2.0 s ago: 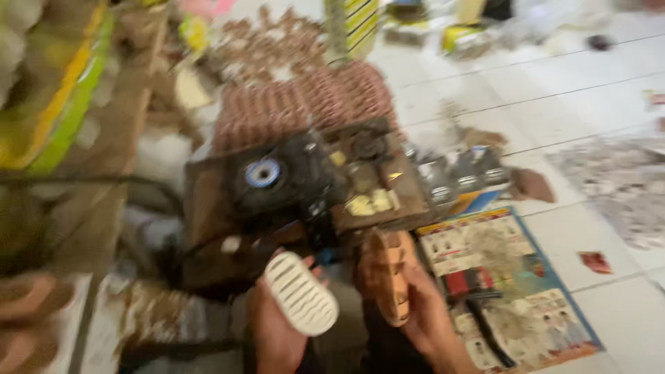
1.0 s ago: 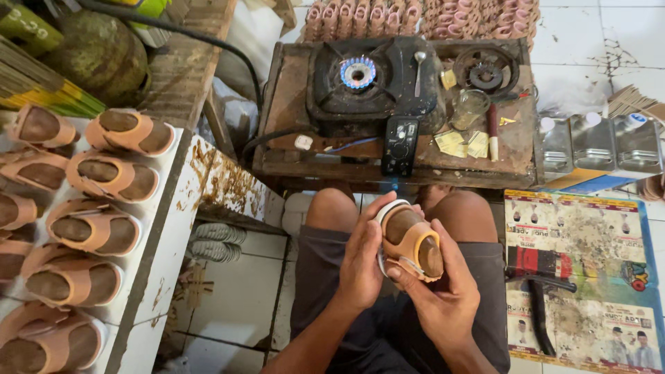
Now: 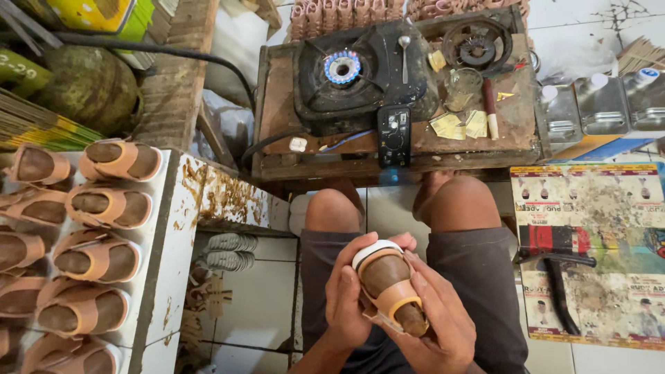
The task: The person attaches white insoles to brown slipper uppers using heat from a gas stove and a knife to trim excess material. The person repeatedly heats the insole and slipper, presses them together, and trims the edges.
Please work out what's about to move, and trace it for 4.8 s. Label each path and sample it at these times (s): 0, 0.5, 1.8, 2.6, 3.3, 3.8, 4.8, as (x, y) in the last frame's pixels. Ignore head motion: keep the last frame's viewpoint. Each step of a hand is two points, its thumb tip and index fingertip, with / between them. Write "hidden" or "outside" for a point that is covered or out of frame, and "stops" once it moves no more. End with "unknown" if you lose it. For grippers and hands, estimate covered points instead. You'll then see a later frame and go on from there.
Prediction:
white rubber sandal sole: (374, 250) (375, 252) (396, 297) (406, 343) (397, 337) (395, 333) (393, 202)
tan sandal upper on a shoe last: (393, 291) (395, 292) (410, 342) outside outside outside (388, 187)
left hand: (344, 270)/(374, 237) (345, 271)/(375, 239) (364, 287)/(399, 282) (382, 348)/(416, 336) (372, 345)/(396, 342) (391, 368)/(395, 336) (396, 214)/(386, 167)
right hand: (374, 307)/(415, 269) (370, 310)/(416, 269) (424, 348)/(414, 327) outside/(426, 344) outside/(421, 339) (410, 373)/(416, 310) (413, 222)/(426, 190)

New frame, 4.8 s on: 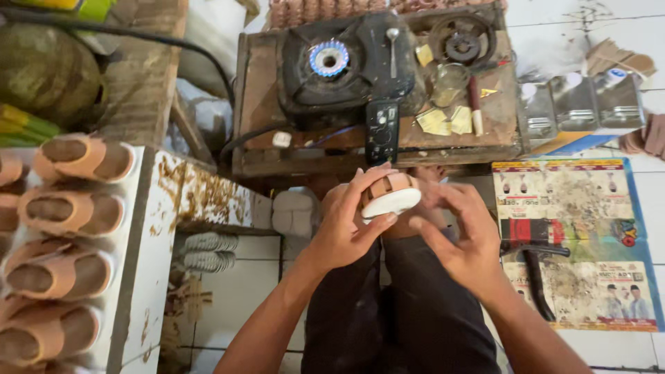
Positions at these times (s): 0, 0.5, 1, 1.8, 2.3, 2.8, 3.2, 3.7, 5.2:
white rubber sandal sole: (392, 203) (381, 196) (407, 242) (414, 278) (410, 256) (429, 285) (410, 258) (405, 248) (416, 236)
tan sandal upper on a shoe last: (387, 187) (382, 179) (386, 251) (392, 301) (393, 283) (431, 331) (392, 268) (385, 252) (405, 254)
black cobbler's hammer: (533, 266) (533, 266) (533, 266) (533, 266) (533, 266) (539, 256) (527, 255) (471, 236) (517, 302)
left hand: (394, 215)/(385, 166) (395, 196)/(385, 168) (369, 251)/(359, 204) (391, 306)/(393, 250) (410, 306)/(394, 247) (468, 349)/(419, 295) (374, 249)/(380, 215) (374, 237)/(389, 214) (357, 231)/(371, 214)
right hand: (412, 222)/(427, 190) (405, 206)/(405, 181) (396, 286)/(387, 253) (425, 281)/(416, 253) (436, 290)/(426, 255) (510, 270)/(533, 238) (505, 240)/(481, 230) (428, 238)/(415, 228) (488, 287)/(464, 268)

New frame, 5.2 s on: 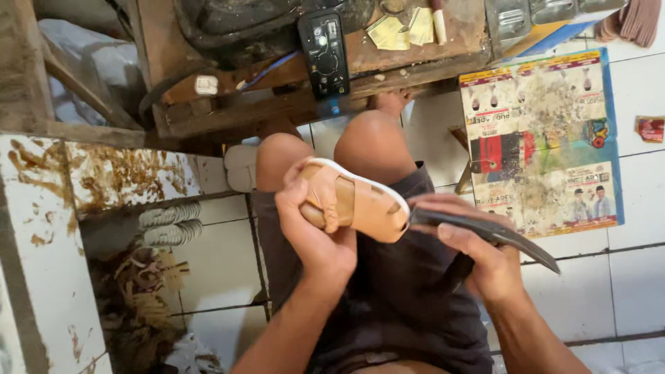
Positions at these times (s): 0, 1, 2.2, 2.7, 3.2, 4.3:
white rubber sandal sole: (364, 180) (357, 188) (380, 198) stops
black cobbler's hammer: (480, 235) (448, 159) (459, 189) (460, 235) (471, 247) (456, 199)
left hand: (291, 187)/(308, 162) (376, 226)/(362, 199) (350, 191)/(353, 179) (349, 187)/(352, 175) (345, 184)/(352, 173) (347, 189)/(349, 174)
right hand: (449, 226)/(423, 206) (405, 193)/(382, 182) (408, 200)/(394, 186) (410, 226)/(397, 206) (423, 244)/(410, 224) (419, 210)/(397, 198)

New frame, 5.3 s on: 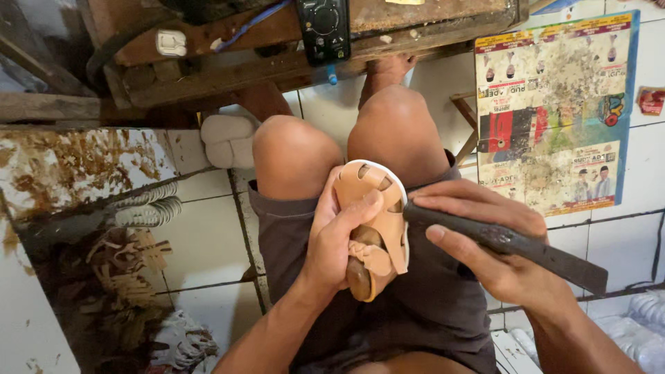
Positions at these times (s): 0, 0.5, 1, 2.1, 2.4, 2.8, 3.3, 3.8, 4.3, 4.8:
white rubber sandal sole: (403, 203) (402, 204) (394, 184) (379, 181) (385, 148) (403, 241) (423, 213) (480, 332) outside outside
tan sandal upper on a shoe last: (372, 226) (368, 224) (372, 220) (321, 187) (321, 193) (333, 310) (338, 270) outside outside outside
black cobbler's hammer: (499, 241) (493, 242) (504, 205) (554, 206) (587, 310) (640, 364) outside outside outside outside
left hand: (370, 195)/(371, 180) (367, 198)/(364, 176) (386, 223)/(378, 192) (320, 251)/(224, 89) (378, 236)/(210, 123) (437, 288)/(135, 270) (420, 303)/(275, 194) outside outside unknown
right hand: (440, 230)/(425, 203) (444, 245)/(424, 220) (454, 217)/(429, 199) (539, 201)/(473, 168) (549, 282)/(486, 211) (547, 313)/(503, 234) (571, 364)/(526, 269) outside/(562, 344) outside/(535, 352) outside

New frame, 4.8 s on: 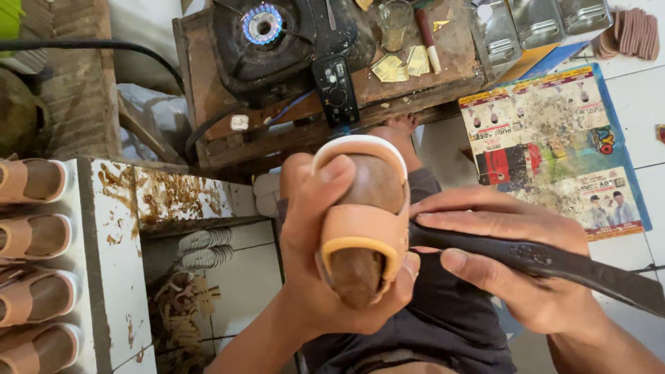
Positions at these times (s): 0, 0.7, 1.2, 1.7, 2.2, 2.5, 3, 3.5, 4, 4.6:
white rubber sandal sole: (374, 145) (366, 182) (359, 168) (354, 166) (356, 172) (354, 168) (373, 149) (400, 154) (411, 207) (368, 178)
tan sandal upper on a shoe last: (362, 223) (353, 199) (340, 185) (336, 182) (339, 188) (338, 188) (382, 179) (406, 184) (415, 238) hidden
black cobbler's hammer: (530, 258) (460, 200) (434, 177) (429, 168) (421, 156) (427, 156) (509, 180) (512, 195) stops
left hand: (408, 251)/(341, 173) (330, 184)/(336, 156) (335, 179)/(344, 151) (336, 176)/(344, 148) (335, 186)/(343, 153) (346, 188)/(349, 158) (413, 221)/(379, 141) (437, 221)/(409, 136) (437, 275)/(426, 207) (347, 143)/(377, 138)
right hand: (452, 258)/(433, 220) (422, 212)/(407, 202) (390, 191)/(377, 183) (384, 183)/(374, 176) (392, 171)/(376, 167) (388, 179)/(375, 172) (498, 178)/(506, 160) (408, 224)/(422, 165) (422, 283)/(420, 185) (392, 219)/(372, 206)

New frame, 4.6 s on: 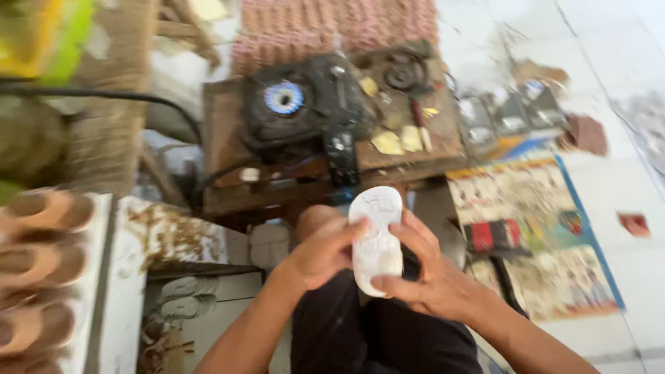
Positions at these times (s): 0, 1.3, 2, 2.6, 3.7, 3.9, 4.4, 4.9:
white rubber sandal sole: (376, 241) (362, 247) (365, 216) (364, 235) (373, 250) (373, 248) (377, 240) (401, 220)
tan sandal upper on a shoe last: hidden (335, 261) (339, 238) (383, 261) (384, 284) (385, 283) (393, 273) (411, 255)
left hand: (362, 209)/(385, 207) (325, 271)/(338, 236) (341, 254)/(316, 209) (383, 264)/(347, 221) (381, 277)/(352, 262) (382, 280)/(346, 251) (396, 269)/(353, 234) (425, 245)/(377, 220)
right hand: (394, 280)/(380, 266) (388, 241)/(361, 211) (390, 260)/(368, 227) (417, 317)/(409, 245) (424, 343)/(408, 261) (427, 342)/(408, 260) (430, 338)/(419, 257) (441, 323)/(430, 253)

